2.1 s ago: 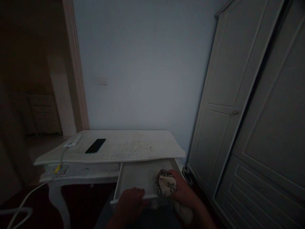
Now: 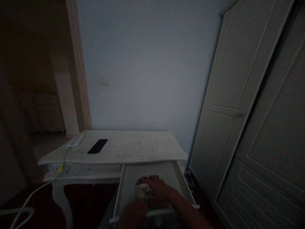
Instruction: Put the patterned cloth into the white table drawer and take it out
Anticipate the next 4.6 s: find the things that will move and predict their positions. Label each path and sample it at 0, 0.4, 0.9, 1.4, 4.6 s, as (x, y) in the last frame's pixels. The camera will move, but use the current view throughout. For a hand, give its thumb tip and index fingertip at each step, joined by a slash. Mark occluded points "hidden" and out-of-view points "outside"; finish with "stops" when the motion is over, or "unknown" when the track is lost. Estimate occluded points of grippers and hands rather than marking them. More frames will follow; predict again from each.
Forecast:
left hand: (144, 222)/(149, 210) (142, 222)/(147, 211) (142, 222)/(147, 208) (141, 222)/(148, 212) (137, 212)/(136, 216)
right hand: (150, 208)/(142, 182) (151, 206)/(142, 181) (150, 206)/(142, 182) (146, 203)/(141, 184) (150, 204)/(141, 192)

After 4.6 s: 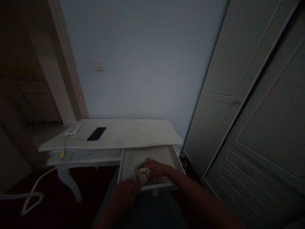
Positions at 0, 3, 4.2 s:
patterned beige cloth: (144, 173) (157, 157) (153, 174)
left hand: (137, 187)/(137, 190) (142, 193)/(139, 187) (141, 193)/(140, 185)
right hand: (149, 181)/(141, 172) (156, 158)/(155, 151) (156, 181)/(150, 172)

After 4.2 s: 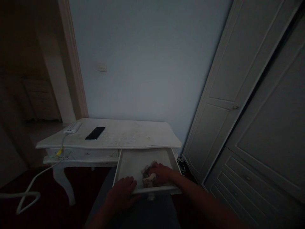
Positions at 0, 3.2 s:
patterned beige cloth: (150, 176) (110, 180)
left hand: (137, 196)/(137, 187) (115, 170)/(112, 169)
right hand: (153, 185)/(147, 175) (134, 199)/(140, 192)

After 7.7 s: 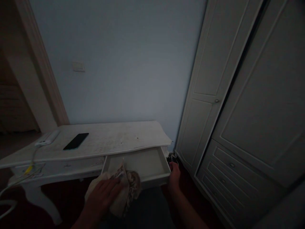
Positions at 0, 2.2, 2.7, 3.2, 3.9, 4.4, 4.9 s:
patterned beige cloth: (122, 190) (169, 176) (110, 194) (114, 180) (123, 164) (127, 181) (148, 166)
white table drawer: (138, 169) hidden (137, 170) (137, 165) (139, 163) (135, 163) (133, 165)
left hand: (111, 194)/(123, 185) (162, 181)/(166, 171) (97, 204)/(112, 187) (105, 188)/(116, 175) (114, 177)/(123, 162) (129, 196)/(131, 175) (136, 166)/(135, 156)

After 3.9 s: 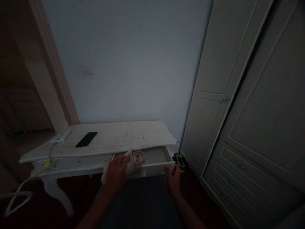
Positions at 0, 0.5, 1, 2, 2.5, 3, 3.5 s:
patterned beige cloth: (130, 162) (133, 178) (154, 164) (162, 173) (166, 176) (122, 190) (126, 189)
white table drawer: (145, 162) (141, 161) (139, 163) (142, 162) stops
left hand: (121, 174)/(129, 160) (136, 193)/(138, 173) (142, 164)/(141, 154) (133, 175)/(131, 172) (136, 166)/(130, 175) (135, 157)/(132, 178) (136, 159)/(132, 173)
right hand: (168, 166)/(172, 165) (173, 166)/(178, 163) (152, 173)/(157, 155) unknown

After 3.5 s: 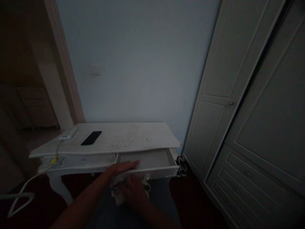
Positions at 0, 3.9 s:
right hand: (121, 191)/(121, 185) (118, 194)/(117, 192)

